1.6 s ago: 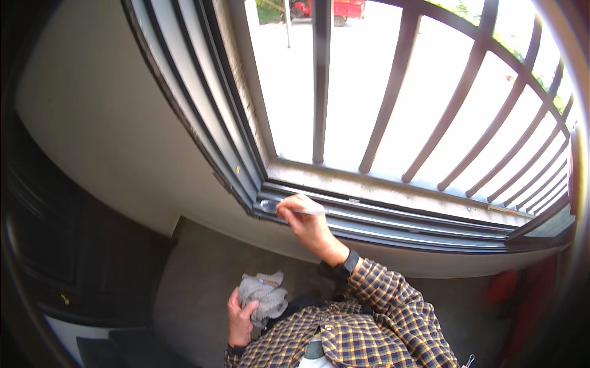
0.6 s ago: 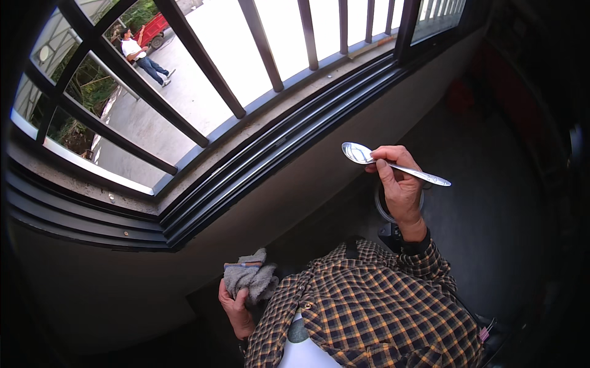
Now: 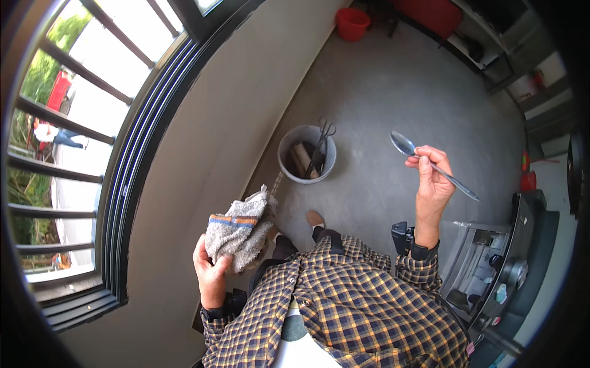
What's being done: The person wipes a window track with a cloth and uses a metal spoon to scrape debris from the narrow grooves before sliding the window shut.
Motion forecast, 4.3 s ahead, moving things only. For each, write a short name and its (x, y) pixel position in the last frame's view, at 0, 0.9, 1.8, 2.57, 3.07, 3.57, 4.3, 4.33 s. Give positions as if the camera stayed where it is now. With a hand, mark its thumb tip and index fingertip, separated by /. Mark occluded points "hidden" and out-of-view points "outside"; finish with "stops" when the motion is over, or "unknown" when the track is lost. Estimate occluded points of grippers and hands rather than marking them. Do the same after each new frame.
metal spoon: (433, 165) (381, 245) (359, 248) (413, 226) (433, 204) hidden hidden hidden
gray cloth with orange and blue stripe: (240, 232) (258, 297) (341, 237) (395, 217) (396, 214) (377, 181) hidden hidden
sliding glass window pane: (210, 7) (210, 7) (210, 7) (210, 7) (210, 7) (169, 123) (155, 102) (161, 98)
left hand: (228, 255)/(221, 234) (257, 307)/(250, 300) (343, 260)/(333, 235) (163, 266)/(135, 277) (101, 245)/(74, 275) (99, 274)/(79, 285) (109, 261)/(84, 273) (109, 258)/(83, 270)
right hand: (424, 156)/(419, 150) (380, 240)/(377, 234) (348, 240)/(340, 227) (403, 227)/(406, 213) (427, 210)/(413, 195) (374, 172)/(364, 165) (343, 168)/(339, 163) (349, 166)/(345, 161)

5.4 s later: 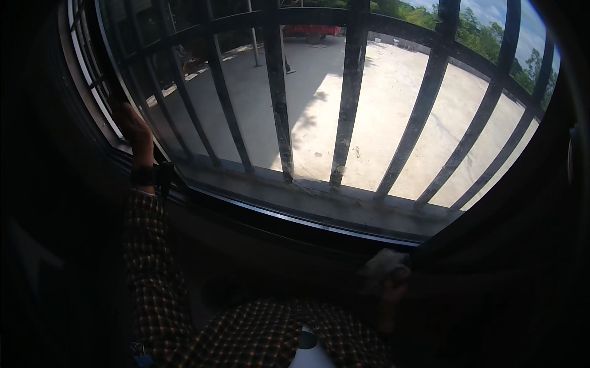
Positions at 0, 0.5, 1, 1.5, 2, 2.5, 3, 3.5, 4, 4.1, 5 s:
metal spoon: hidden hidden hidden hidden hidden hidden (456, 274) (413, 283) hidden hidden hidden
gray cloth with orange and blue stripe: (384, 270) (381, 274) (395, 280) (420, 281) (437, 282) (440, 273) (442, 265) (391, 273) hidden hidden hidden
sliding glass window pane: (318, 115) (313, 118) (294, 118) (292, 129) (291, 139) (300, 138) (256, 154) (269, 162) (189, 174) (183, 168) (183, 179)
left hand: (130, 107)/(114, 96) (122, 115)/(114, 106) (123, 124)/(114, 114) (135, 120)/(123, 109) (129, 116)/(117, 105) (134, 110)/(123, 99) (142, 129)/(109, 111) (169, 143)/(122, 112) (160, 180)/(124, 154) (163, 173)/(129, 152) (158, 183)/(137, 165)
right hand: (388, 279)/(398, 266) (381, 279)/(395, 266) (397, 278)/(407, 268) (421, 274)/(429, 265) (438, 278)/(447, 269) (445, 270)/(453, 260) (444, 275)/(451, 267) (397, 277)/(407, 265) unknown

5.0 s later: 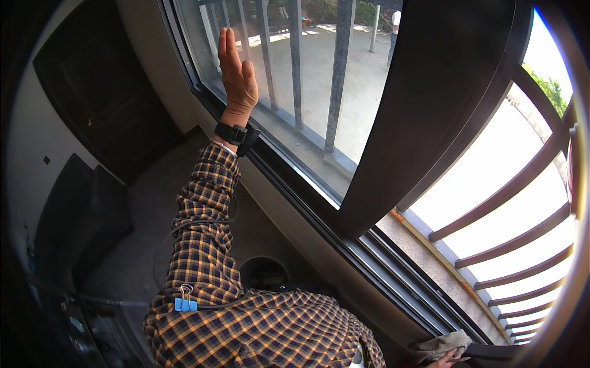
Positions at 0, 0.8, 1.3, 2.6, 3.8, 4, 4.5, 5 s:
metal spoon: hidden hidden (433, 323) (414, 317) hidden hidden hidden hidden
gray cloth with orange and blue stripe: hidden hidden (423, 306) (379, 308) (402, 332) (412, 332) (413, 348) (392, 329)
sliding glass window pane: (300, 83) (284, 89) (206, 66) stops
sliding mesh screen panel: (502, 354) (502, 354) (502, 354) (464, 191) (394, 136) (394, 131) (394, 162) (401, 148)
left hand: (250, 64)/(231, 30) (236, 55)/(224, 29) (247, 40)/(248, 25) (399, 181)/(397, 145) (260, 119)/(236, 97) (271, 121)/(249, 97) (258, 114)/(244, 97) (260, 100)/(229, 59)

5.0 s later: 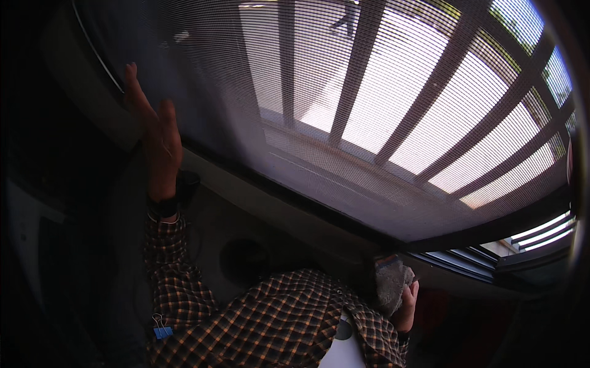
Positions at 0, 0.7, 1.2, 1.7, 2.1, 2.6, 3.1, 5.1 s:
metal spoon: hidden (396, 257) (407, 259) (417, 266) (400, 250) (364, 218) (366, 237) (369, 268)
gray cloth with orange and blue stripe: (392, 284) (365, 262) (372, 266) (379, 272) (368, 254) (328, 222) (323, 234) (340, 263)
sliding mesh screen panel: (332, 120) (300, 88) (309, 89) (182, 67) (144, 95) stops
left hand: (172, 99)/(132, 67) (357, 195)/(367, 183) (270, 171)/(277, 153) (225, 156)/(230, 137) (246, 158)/(249, 137) (304, 224)/(308, 204) (292, 230)/(296, 224) (335, 253)/(334, 247)
right hand: (394, 290)/(394, 274) (382, 268)/(370, 251) (394, 269)/(380, 250) (404, 277)/(391, 258) (384, 260)/(372, 245) (355, 219)/(343, 204) (360, 234)/(362, 233) (358, 276)/(367, 271)

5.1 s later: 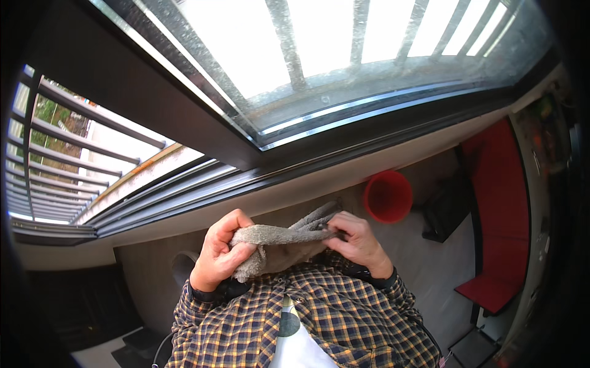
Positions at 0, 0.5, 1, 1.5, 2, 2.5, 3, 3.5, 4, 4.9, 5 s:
metal spoon: (330, 230) (314, 211) (320, 196) (324, 185) (339, 228) (344, 226) (369, 204) (398, 175) (427, 142) (421, 123) (422, 120)
gray cloth with orange and blue stripe: (279, 245) (285, 244) (277, 232) (297, 231) (304, 210) (313, 189) (336, 200) (372, 183) (400, 163) (400, 167) (400, 174)
left hand: (253, 244)/(252, 236) (281, 254)/(278, 246) (258, 238)/(254, 234) (290, 243)/(292, 238) (295, 217)/(302, 196) (321, 188)/(327, 167) (332, 242)/(369, 221) (353, 221)/(344, 153) (398, 174)/(411, 173) (400, 155)/(418, 165) (399, 166)/(420, 174)
right hand: (320, 244)/(328, 235) (305, 238)/(315, 224) (310, 225)/(312, 221) (321, 200)/(320, 194) (344, 231)/(336, 227) (349, 238)/(340, 228) (357, 220)/(351, 205) (392, 206)/(389, 188) (430, 145)/(427, 128) (428, 122)/(414, 116) (433, 125)/(417, 118)

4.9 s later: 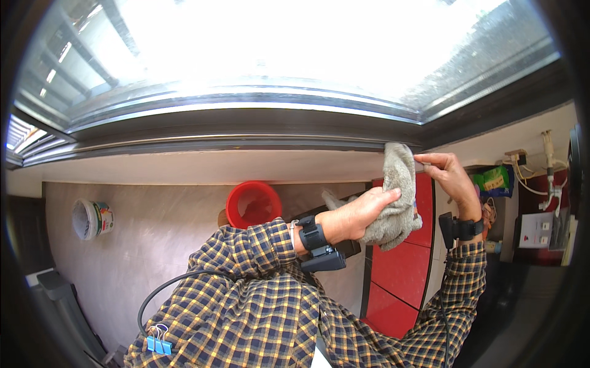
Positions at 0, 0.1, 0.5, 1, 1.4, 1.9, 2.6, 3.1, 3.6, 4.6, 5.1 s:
metal spoon: (420, 166) (423, 164) (413, 166) (393, 165) (390, 170) (315, 112) (338, 163) (377, 173) (388, 168) (370, 192) (359, 183)
gray cloth with orange and blue stripe: (395, 198) (393, 204) (383, 201) (374, 195) (369, 194) (315, 150) (316, 182) (353, 194) (354, 205) (345, 222) (330, 216)
left hand: (401, 189)/(412, 201) (400, 198)/(412, 209) (387, 205)/(400, 212) (380, 200)/(396, 200) (375, 198)/(391, 199) (318, 147)/(336, 145) (326, 211)/(338, 191) (359, 212)/(369, 203) (356, 218)/(369, 217) (350, 229)/(360, 231) (331, 223)/(345, 230)
right hand: (426, 167)/(416, 158) (430, 171)/(419, 161) (422, 177)/(409, 162) (402, 177)/(388, 162) (395, 179)/(381, 163) (322, 123)/(310, 108) (341, 172)/(331, 148) (384, 178)/(376, 160) (401, 182)/(393, 169) (386, 207)/(380, 191) (372, 194)/(364, 183)

